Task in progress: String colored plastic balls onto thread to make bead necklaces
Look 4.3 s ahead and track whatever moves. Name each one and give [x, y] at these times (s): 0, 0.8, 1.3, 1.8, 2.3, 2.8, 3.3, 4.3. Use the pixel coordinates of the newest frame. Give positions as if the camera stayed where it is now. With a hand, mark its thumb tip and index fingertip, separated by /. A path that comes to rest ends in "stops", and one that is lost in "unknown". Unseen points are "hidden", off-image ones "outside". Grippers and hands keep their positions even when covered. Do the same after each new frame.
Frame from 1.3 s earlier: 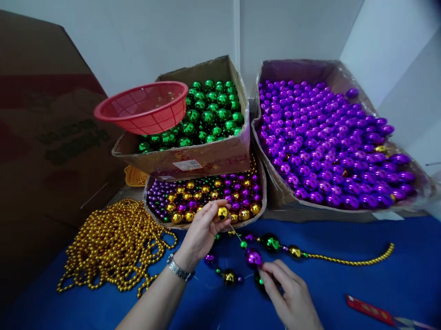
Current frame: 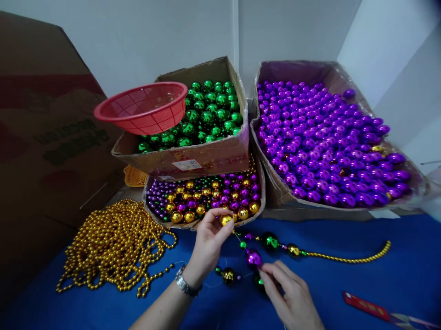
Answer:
long threading needle: [238, 237] [244, 246] hidden hidden hidden hidden hidden hidden
medium gold bead: [227, 221] [235, 234] [243, 233] [243, 234] [243, 234] [241, 233] [239, 235] [251, 233]
small gold bead: hidden hidden hidden hidden hidden [218, 195] [227, 214] [243, 221]
left hand: [233, 224]/[230, 214] [243, 239]/[227, 216] [211, 208]/[214, 204] [203, 205]/[209, 204] [206, 205]/[212, 202] [215, 199]/[219, 197] [225, 213]/[226, 210] [245, 223]/[241, 214]
right hand: [264, 273]/[259, 277] [262, 271]/[261, 264] [269, 268]/[267, 257] [269, 268]/[267, 258] [269, 268]/[268, 257] [268, 268]/[267, 258] [269, 271]/[267, 258] [285, 268]/[282, 254]

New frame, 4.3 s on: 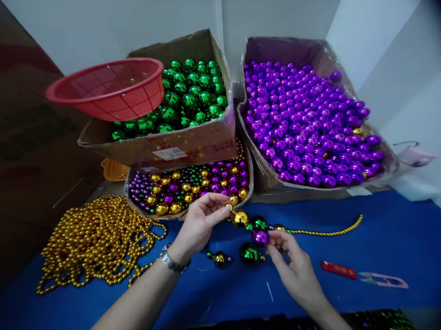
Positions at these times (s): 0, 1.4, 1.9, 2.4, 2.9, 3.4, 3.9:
long threading needle: hidden hidden [346, 211] [361, 211] [322, 205] [284, 216] [300, 213]
medium gold bead: [239, 219] [292, 258] [266, 257] stops
small gold bead: [229, 208] hidden [279, 254] stops
left hand: [231, 210]/[227, 201] [301, 273]/[301, 242] [263, 263]/[265, 260] [252, 259]/[251, 256] [253, 277]/[250, 260] [202, 191]/[205, 188] [202, 186]/[202, 183]
right hand: [271, 248]/[268, 236] [300, 244]/[293, 241] [337, 232]/[325, 232] [349, 228]/[339, 227] [317, 233]/[310, 229] [291, 245]/[282, 238] [302, 240]/[294, 234]

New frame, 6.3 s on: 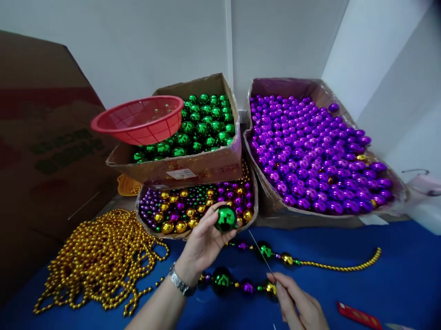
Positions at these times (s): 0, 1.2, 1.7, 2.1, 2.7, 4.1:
long threading needle: [260, 251] [252, 265] [258, 269] [244, 251] [245, 246] [245, 239]
large green bead: [225, 219] [228, 237] [238, 247] [257, 269] [260, 266] [261, 258]
left hand: [221, 213]/[224, 203] [237, 246]/[229, 221] [245, 267]/[256, 248] [241, 258]/[237, 232] [193, 197]/[196, 196] [232, 217]/[236, 216]
right hand: [279, 286]/[267, 277] [277, 299]/[265, 285] [275, 293]/[263, 281] [274, 291]/[264, 282] [277, 295]/[269, 281] [278, 287]/[269, 280]

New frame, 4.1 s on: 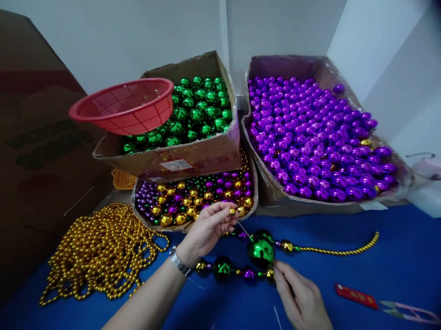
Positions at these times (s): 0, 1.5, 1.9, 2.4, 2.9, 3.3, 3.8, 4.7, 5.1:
long threading needle: [245, 230] [254, 237] [249, 239] [250, 248] [250, 247] [255, 254] [246, 237] stops
large green bead: [261, 249] [259, 269] stops
medium purple bead: hidden hidden [228, 210] [227, 217] [235, 227] [247, 246] [259, 256] stops
left hand: [230, 209]/[235, 208] [233, 210]/[234, 195] [224, 202]/[227, 199] [221, 206]/[228, 210] [233, 222]/[235, 217] [245, 238]/[247, 231] [221, 199]/[220, 198] [228, 214]/[232, 210] [229, 217]/[231, 215]
right hand: [278, 276]/[269, 269] [271, 263]/[261, 259] [268, 271]/[259, 266] [268, 275]/[258, 269] [266, 272]/[256, 267] [267, 273]/[257, 267] [269, 272]/[264, 278] [268, 269]/[262, 274] [269, 270]/[262, 274]

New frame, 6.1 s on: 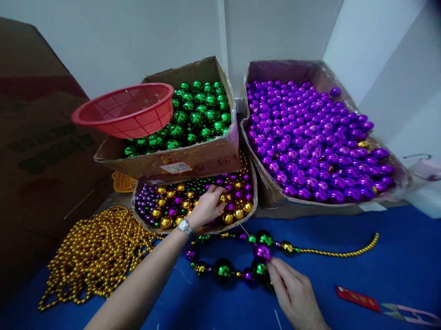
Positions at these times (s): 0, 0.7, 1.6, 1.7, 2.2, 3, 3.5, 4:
long threading needle: [246, 233] [243, 232] [250, 245] [250, 245] hidden hidden hidden hidden
medium gold bead: [224, 197] [230, 219] [235, 230] [234, 230] [232, 231] [242, 235] [241, 234] [237, 234]
left hand: [225, 204]/[228, 194] [235, 226]/[240, 211] [237, 233]/[242, 223] [238, 234]/[238, 219] [240, 238]/[233, 215] [212, 200]/[213, 196] [218, 195]/[217, 191] [221, 215]/[223, 211]
right hand: [272, 269]/[265, 272] [271, 270]/[263, 270] [271, 268]/[263, 265] [270, 268]/[262, 264] [274, 269]/[262, 257] [267, 264]/[263, 249] stops

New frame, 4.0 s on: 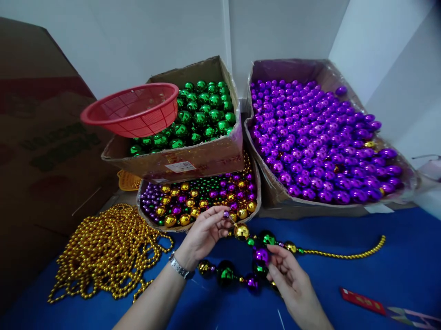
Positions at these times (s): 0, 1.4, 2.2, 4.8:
multicolored bead necklace strand: [267, 239] [255, 256] [269, 241] [269, 243]
large green bead: [260, 269] hidden hidden [287, 314]
medium purple bead: [261, 257] hidden hidden [303, 318]
medium gold bead: [241, 233] hidden [313, 266] [313, 266]
small purple bead: [226, 214] hidden hidden outside
left hand: [225, 213]/[227, 210] [257, 222]/[260, 223] [258, 276]/[271, 264] [234, 261]/[237, 264]
right hand: [270, 263]/[266, 248] [263, 245]/[252, 239] [276, 270]/[268, 275] unknown

